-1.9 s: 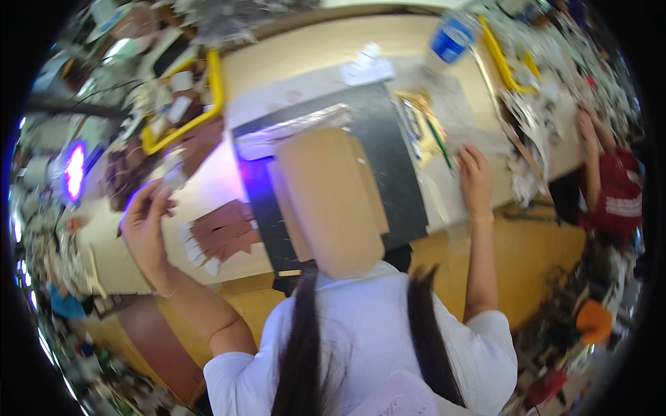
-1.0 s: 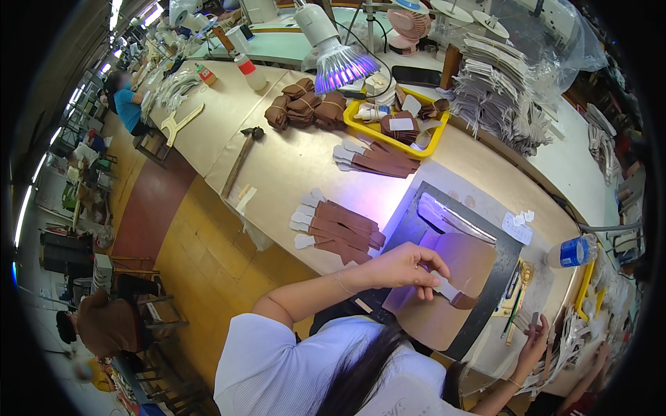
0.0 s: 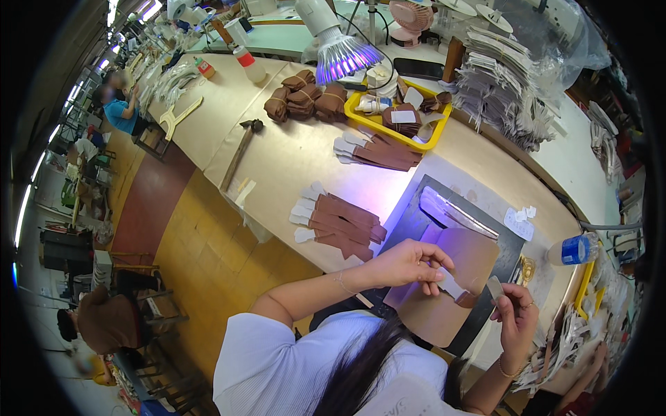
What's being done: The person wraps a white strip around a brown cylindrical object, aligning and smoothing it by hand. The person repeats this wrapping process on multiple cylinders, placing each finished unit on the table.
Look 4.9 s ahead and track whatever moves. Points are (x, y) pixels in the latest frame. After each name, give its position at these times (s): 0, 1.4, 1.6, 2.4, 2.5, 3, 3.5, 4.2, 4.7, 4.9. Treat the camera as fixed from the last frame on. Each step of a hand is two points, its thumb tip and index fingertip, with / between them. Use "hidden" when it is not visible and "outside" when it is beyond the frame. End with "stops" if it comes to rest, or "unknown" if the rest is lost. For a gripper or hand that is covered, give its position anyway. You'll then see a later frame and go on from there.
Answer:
brown leather strip with white tab: (465, 298) (462, 284) (462, 287) (454, 283) (455, 283) (464, 289) stops
white reinforcement strip: (496, 290) (462, 290) (454, 290) (448, 286) (449, 286) (453, 290) stops
left hand: (443, 274)/(450, 270) (440, 264)/(444, 266) (439, 257)/(443, 268) (436, 281)/(444, 270) (436, 280)/(443, 269) (432, 275)/(439, 256) (429, 276)/(437, 255) (437, 281)/(439, 268) (432, 277)/(437, 263) (432, 278)/(436, 262)
right hand: (503, 295)/(502, 290) (476, 295)/(479, 299) (466, 295)/(467, 300) (458, 289)/(461, 294) (459, 289)/(460, 294) (466, 297)/(470, 298) (466, 300)/(472, 303) (469, 300)/(481, 308) (470, 307)/(476, 307) (470, 304)/(475, 309)

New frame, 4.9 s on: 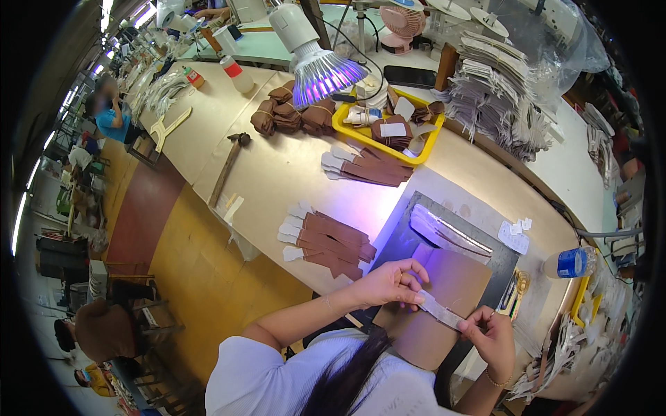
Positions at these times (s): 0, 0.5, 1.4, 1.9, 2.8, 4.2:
brown leather strip with white tab: (455, 315) (452, 314) (444, 309) (440, 308) stops
left hand: (420, 300)/(425, 282) (418, 299)/(424, 281) (413, 293)/(419, 269) (411, 291)/(414, 266) (411, 291)/(413, 265) (400, 283)/(401, 256)

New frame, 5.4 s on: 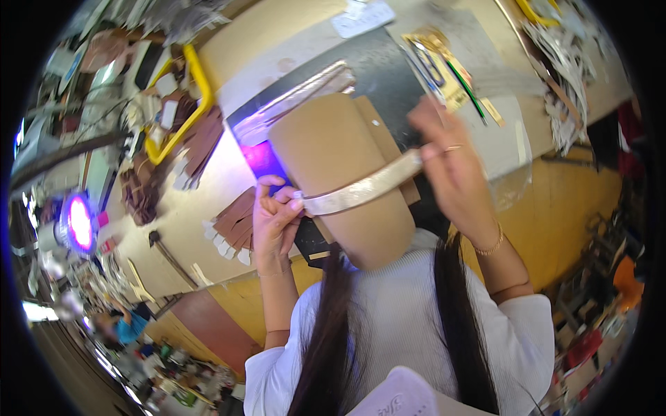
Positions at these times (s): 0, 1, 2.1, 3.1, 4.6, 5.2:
brown leather strip with white tab: (364, 181) (352, 181) (286, 81) hidden hidden hidden
white reinforcement strip: (364, 190) (356, 189) (289, 90) (293, 106) stops
brown leather strip with white tab: hidden hidden hidden (205, 133) (360, 190) (339, 200)
white reinforcement strip: hidden hidden hidden (522, 82) (341, 212) (334, 212)
left hand: (297, 204)/(278, 181) (310, 197)/(292, 177) (224, 142)/(220, 124) (182, 159)/(175, 169) (294, 201)/(316, 190) (317, 222)/(318, 196)
right hand: (419, 164)/(406, 128) (421, 208)/(420, 137) (362, 50)/(357, 19) (495, 90)/(493, 77) (362, 207)/(370, 195) (348, 205)/(360, 196)

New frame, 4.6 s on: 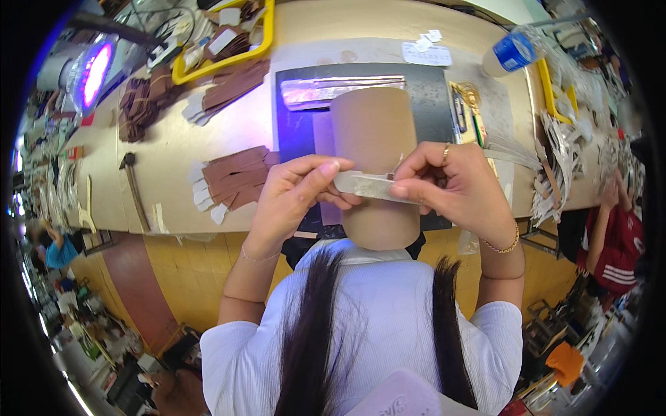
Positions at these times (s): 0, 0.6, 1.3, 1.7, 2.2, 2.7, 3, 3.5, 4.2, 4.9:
brown leather strip with white tab: (391, 177) (373, 177) (372, 179) (393, 179) (396, 180) (393, 183) (388, 184) (375, 192) (366, 194) (371, 192)
white reinforcement strip: (373, 187) (370, 188) (370, 189) (389, 191) (384, 194) (379, 198) (381, 198) (374, 203) (367, 203) (362, 204)
left hand: (330, 162)/(348, 164) (345, 189)/(352, 168) (345, 188)/(350, 171) (343, 185)/(347, 169) (339, 183)/(337, 162) (338, 184)/(324, 160) (305, 184)/(289, 157) (312, 185)/(296, 159) (300, 185)/(285, 154) (319, 182)/(304, 153)
right hand: (400, 185)/(406, 180) (381, 183)/(390, 181) (380, 184)/(389, 182) (405, 190)/(410, 180) (406, 189)/(426, 171) (403, 191)/(427, 172) (431, 204)/(442, 192) (418, 185)/(427, 189) (421, 174)/(418, 184) (411, 180)/(413, 178)

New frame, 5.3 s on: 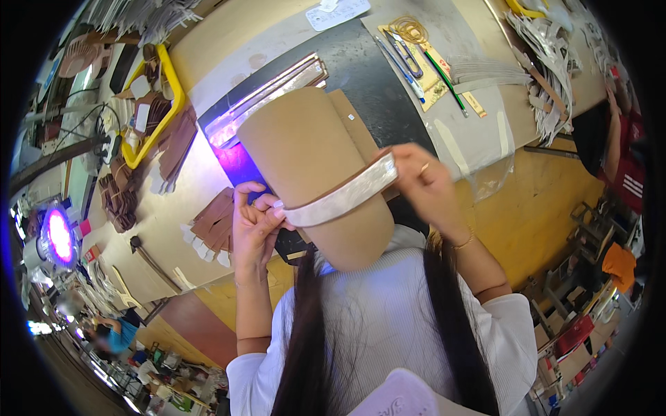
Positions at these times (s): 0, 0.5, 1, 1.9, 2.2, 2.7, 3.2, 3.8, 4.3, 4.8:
white reinforcement strip: (346, 198) (360, 174) (341, 194) (265, 88) stops
brown leather strip with white tab: hidden hidden hidden hidden (186, 147) (182, 153) (158, 160) (345, 193) (310, 197) (303, 204)
white reinforcement strip: hidden hidden hidden hidden hidden (495, 77) (540, 51) (428, 81) (304, 213) (304, 214)
left hand: (280, 210)/(261, 186) (272, 224)/(248, 202) (286, 211)/(268, 187) (196, 131)/(197, 126) (162, 175)/(155, 178) (164, 182)/(154, 180) (134, 199)/(129, 192) (284, 207)/(285, 190) (262, 205)/(289, 194) (285, 222)/(289, 197)
right hand: (400, 166)/(388, 158) (314, 276)/(273, 234) (392, 189)/(376, 131) (465, 86)/(457, 68) (476, 83)/(476, 69) (485, 88)/(483, 79) (537, 63)/(537, 51) (429, 72)/(425, 63) (313, 210)/(328, 201) (312, 208)/(327, 203)

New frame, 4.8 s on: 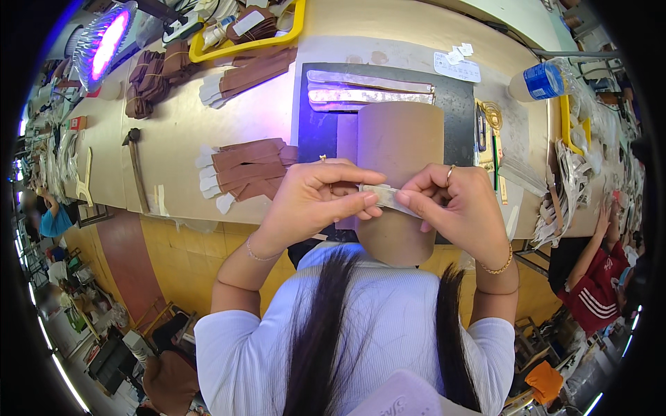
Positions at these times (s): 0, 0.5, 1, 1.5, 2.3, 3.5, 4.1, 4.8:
brown leather strip with white tab: (393, 189) (418, 193) (416, 192) (414, 192) (393, 194) (381, 188) (405, 183) (396, 187)
white reinforcement strip: (389, 198) (404, 202) (404, 202) (407, 203) (398, 203) (379, 198) (402, 193) (384, 194)
left hand: (369, 195)/(380, 178) (361, 190)/(366, 165) (358, 190)/(354, 160) (351, 190)/(344, 158) (332, 181)/(322, 152) (337, 179)/(326, 142) (338, 182)/(329, 151) (357, 188)/(337, 154)
right hand: (404, 196)/(412, 199) (428, 208)/(431, 190) (428, 201)/(437, 183) (432, 210)/(445, 190) (437, 194)/(437, 201) (426, 186)/(422, 190) (491, 202)/(480, 175) (405, 256)/(403, 195)

